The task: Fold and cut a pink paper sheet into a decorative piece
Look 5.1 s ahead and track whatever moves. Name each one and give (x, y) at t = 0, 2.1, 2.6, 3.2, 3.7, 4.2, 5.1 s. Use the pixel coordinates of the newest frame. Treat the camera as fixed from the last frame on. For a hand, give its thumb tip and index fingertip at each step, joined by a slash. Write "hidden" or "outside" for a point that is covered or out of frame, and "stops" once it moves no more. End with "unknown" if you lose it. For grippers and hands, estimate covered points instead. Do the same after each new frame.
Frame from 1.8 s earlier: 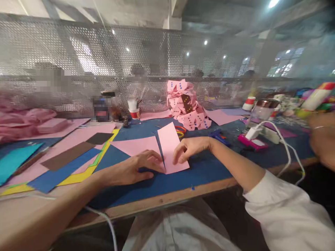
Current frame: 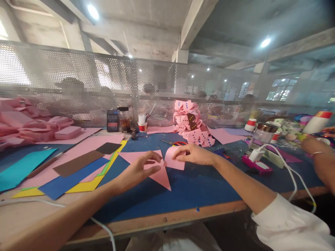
pink rectangular paper strip: (175, 158) hidden hidden (153, 129) (160, 129) stops
left hand: (161, 166)/(161, 164) (155, 173)/(162, 171) (155, 173)/(161, 173) (154, 172)/(160, 173) (148, 158)/(151, 154) (145, 156)/(147, 152) (143, 153)/(145, 150)

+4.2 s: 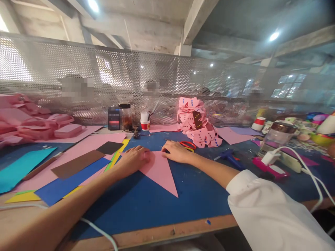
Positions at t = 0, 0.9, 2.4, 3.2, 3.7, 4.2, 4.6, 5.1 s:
pink paper sheet with diagonal fold: (157, 167) (159, 162) (160, 166) (160, 165) (160, 165) (162, 165) stops
left hand: (149, 157)/(150, 152) (146, 154)/(148, 150) (164, 173)/(163, 167) stops
right hand: (163, 154)/(163, 153) (169, 154)/(167, 149) (166, 177)/(165, 167) (180, 174)/(171, 167) (185, 173)/(175, 168) (192, 172)/(182, 167) (199, 170)/(186, 167) (198, 172)/(187, 167)

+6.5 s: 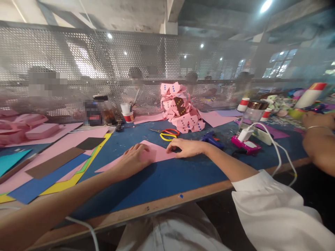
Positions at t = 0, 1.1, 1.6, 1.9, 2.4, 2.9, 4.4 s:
left hand: (151, 158)/(150, 151) (148, 161)/(151, 148) (142, 163)/(148, 150) (139, 163)/(145, 151) (136, 164)/(143, 153) (132, 165)/(138, 154) (119, 167)/(125, 156)

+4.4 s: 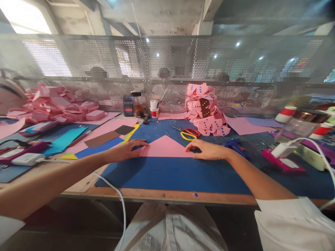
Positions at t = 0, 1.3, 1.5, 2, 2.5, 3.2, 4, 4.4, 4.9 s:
left hand: (143, 153)/(148, 145) (132, 153)/(140, 144) (130, 154)/(139, 144) (146, 149)/(149, 144) (164, 154)/(165, 144) (157, 154)/(161, 144) (147, 154)/(153, 143) (143, 154)/(148, 143) (141, 154)/(145, 143)

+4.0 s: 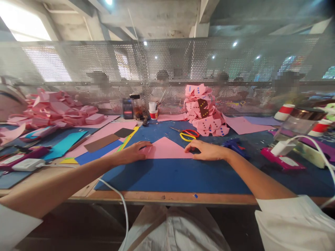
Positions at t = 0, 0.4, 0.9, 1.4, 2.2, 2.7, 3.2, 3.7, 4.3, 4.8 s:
left hand: (147, 156)/(152, 145) (143, 156)/(147, 145) (141, 157)/(145, 145) (134, 157)/(139, 144) (127, 157)/(138, 146) (157, 147)/(160, 147) (156, 149)/(160, 152) (156, 149)/(161, 150) stops
right hand: (194, 157)/(185, 153) (194, 157)/(185, 153) (194, 157)/(185, 153) (195, 157)/(185, 153) (195, 157)/(186, 153) (187, 154)/(181, 151) (163, 157)/(163, 150) (170, 158)/(167, 151) (175, 157)/(171, 151) (182, 158)/(176, 152)

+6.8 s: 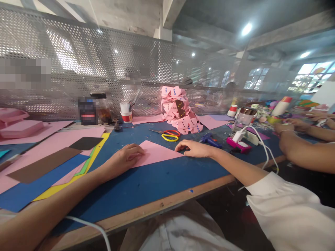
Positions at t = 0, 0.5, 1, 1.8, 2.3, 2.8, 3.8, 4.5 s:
pink paper sheet with diagonal fold: (148, 154) (147, 154) (145, 155) (143, 155) (142, 144) (142, 167) (153, 179) (157, 182)
left hand: (140, 157)/(145, 155) (139, 157)/(145, 153) (140, 156)/(143, 150) (134, 150)/(137, 139) (121, 132)/(132, 137) (125, 135)/(130, 132) (139, 146)/(140, 139) (151, 141)/(147, 144)
right hand: (188, 153)/(176, 152) (176, 150)/(169, 150) (146, 149)/(143, 143) (147, 145)/(143, 137) (155, 130)/(150, 121) (154, 129)/(161, 132) (148, 137)/(150, 137) (153, 140)/(152, 139)

